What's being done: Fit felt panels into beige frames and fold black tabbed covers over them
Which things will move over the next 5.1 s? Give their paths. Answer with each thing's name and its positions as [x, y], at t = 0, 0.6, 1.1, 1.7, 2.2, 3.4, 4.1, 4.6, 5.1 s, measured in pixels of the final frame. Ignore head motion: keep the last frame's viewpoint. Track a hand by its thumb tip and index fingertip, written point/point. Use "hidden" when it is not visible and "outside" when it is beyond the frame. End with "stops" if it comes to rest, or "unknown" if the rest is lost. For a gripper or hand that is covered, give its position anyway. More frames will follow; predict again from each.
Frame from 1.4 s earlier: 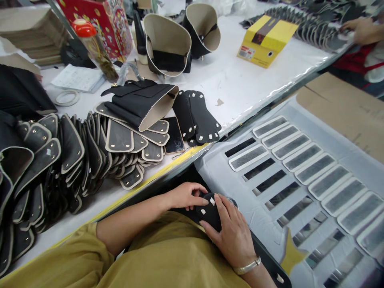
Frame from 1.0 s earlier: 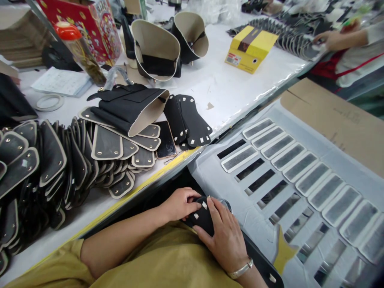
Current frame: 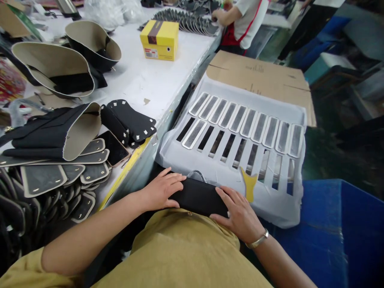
black bag with white-tabbed base cover: [198, 198] [200, 195] [203, 196] [205, 197] [202, 199] [200, 198] [195, 196] [185, 196] [184, 195]
left hand: [177, 205]/[182, 192] [205, 211]/[211, 203] [207, 214]/[210, 198] [195, 208]/[203, 193] [188, 206]/[197, 190] [221, 225]/[230, 212] [167, 191]/[162, 175] [157, 188]/[160, 178] [160, 182]/[161, 182]
right hand: [213, 214]/[216, 189] [218, 212]/[219, 189] [229, 201]/[226, 191] [216, 215]/[215, 189] [216, 215]/[215, 190] [240, 205]/[232, 195] [190, 184]/[189, 177] [174, 178]/[174, 175] [167, 175]/[168, 177]

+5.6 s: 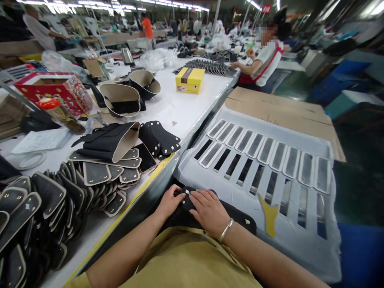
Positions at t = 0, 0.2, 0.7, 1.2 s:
left hand: [185, 195]/[182, 194] [186, 196]/[184, 194] [196, 212]/[187, 185] [196, 211]/[186, 184]
right hand: [192, 209]/[187, 196] [206, 228]/[204, 207] [203, 217]/[207, 197] [237, 230]/[233, 206]

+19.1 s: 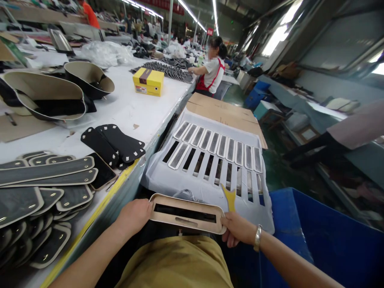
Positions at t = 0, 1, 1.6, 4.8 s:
gray felt panel with pale border: [178, 155] [178, 155] [178, 155] [181, 147]
left hand: [151, 202]/[146, 212] [156, 197]/[153, 205] [155, 200]/[153, 205] unknown
right hand: [218, 219]/[220, 231] [221, 210]/[216, 215] [220, 214]/[217, 210] [185, 145]/[184, 146]

